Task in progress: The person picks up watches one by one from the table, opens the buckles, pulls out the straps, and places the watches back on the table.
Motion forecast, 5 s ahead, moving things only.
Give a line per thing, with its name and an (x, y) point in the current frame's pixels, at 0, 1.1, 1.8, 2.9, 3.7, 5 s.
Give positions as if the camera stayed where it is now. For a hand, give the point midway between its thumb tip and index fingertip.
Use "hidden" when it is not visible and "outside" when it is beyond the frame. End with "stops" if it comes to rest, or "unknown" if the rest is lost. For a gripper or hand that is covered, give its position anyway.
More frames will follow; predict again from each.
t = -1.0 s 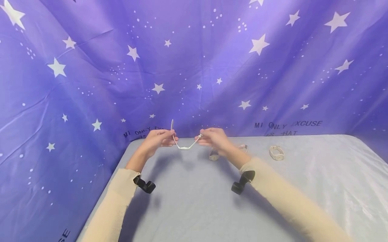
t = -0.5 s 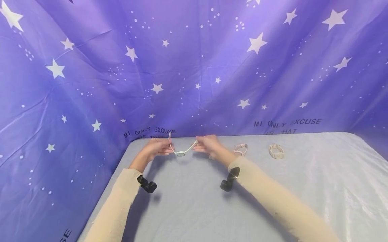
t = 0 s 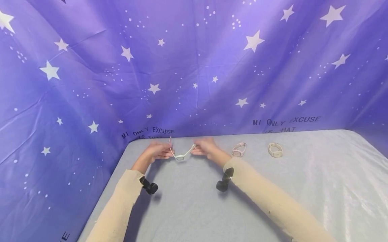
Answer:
left hand: (174, 148) (177, 151) (177, 152) (177, 152) (176, 151) (178, 136)
right hand: (196, 143) (189, 148) (188, 148) (188, 148) (189, 148) (194, 136)

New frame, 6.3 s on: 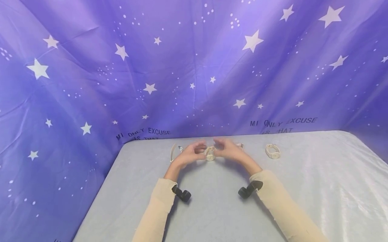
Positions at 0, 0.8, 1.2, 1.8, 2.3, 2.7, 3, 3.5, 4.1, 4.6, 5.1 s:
cream round-faced watch: (210, 155) (210, 154) (210, 154) (210, 153) (208, 144) (209, 134) (210, 132) (215, 141) (212, 143) (214, 147) (214, 148)
left hand: (209, 150) (210, 153) (211, 153) (211, 151) (209, 141) (210, 132) (210, 130) (214, 141) (211, 139) (214, 145) (212, 147)
right hand: (216, 146) (216, 152) (216, 152) (215, 150) (215, 140) (216, 131) (218, 132) (223, 139) (220, 140) stops

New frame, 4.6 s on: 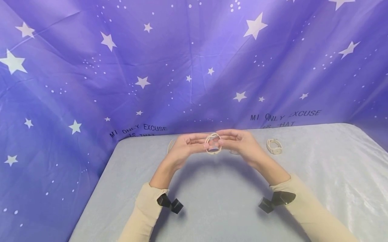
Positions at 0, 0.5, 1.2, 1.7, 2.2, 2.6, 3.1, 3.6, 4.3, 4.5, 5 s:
cream round-faced watch: (213, 145) (213, 146) (213, 152) (214, 152) (213, 151) (213, 150) (213, 152) stops
left hand: (213, 143) (211, 144) (215, 149) (216, 150) (215, 150) (214, 148) (216, 150) stops
right hand: (220, 139) (221, 139) (218, 144) (219, 145) (221, 144) (222, 143) (217, 145) (218, 144) (218, 143) (217, 145) (217, 146)

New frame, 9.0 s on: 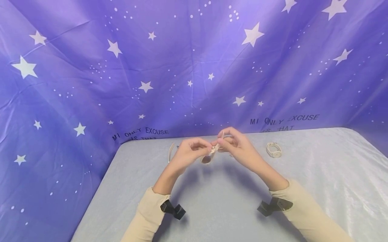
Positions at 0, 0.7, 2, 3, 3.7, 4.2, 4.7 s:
right hand: (221, 140) (214, 150) (216, 150) stops

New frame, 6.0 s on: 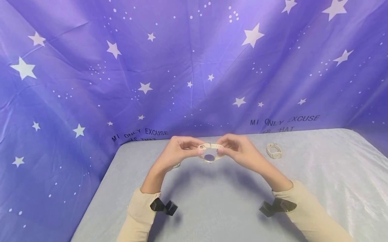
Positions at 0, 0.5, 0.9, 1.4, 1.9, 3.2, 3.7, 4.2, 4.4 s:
cream round-faced watch: (209, 157) (209, 155) (208, 154) (208, 155) (207, 156) (210, 155) (207, 150) (204, 150) (203, 151)
left hand: (207, 150) (204, 148) (203, 147) (202, 146) (201, 144) (204, 136) (202, 134) (200, 137) (199, 137)
right hand: (220, 150) (222, 148) (223, 146) (223, 145) (224, 143) (224, 132) (217, 132) (214, 135) (213, 137)

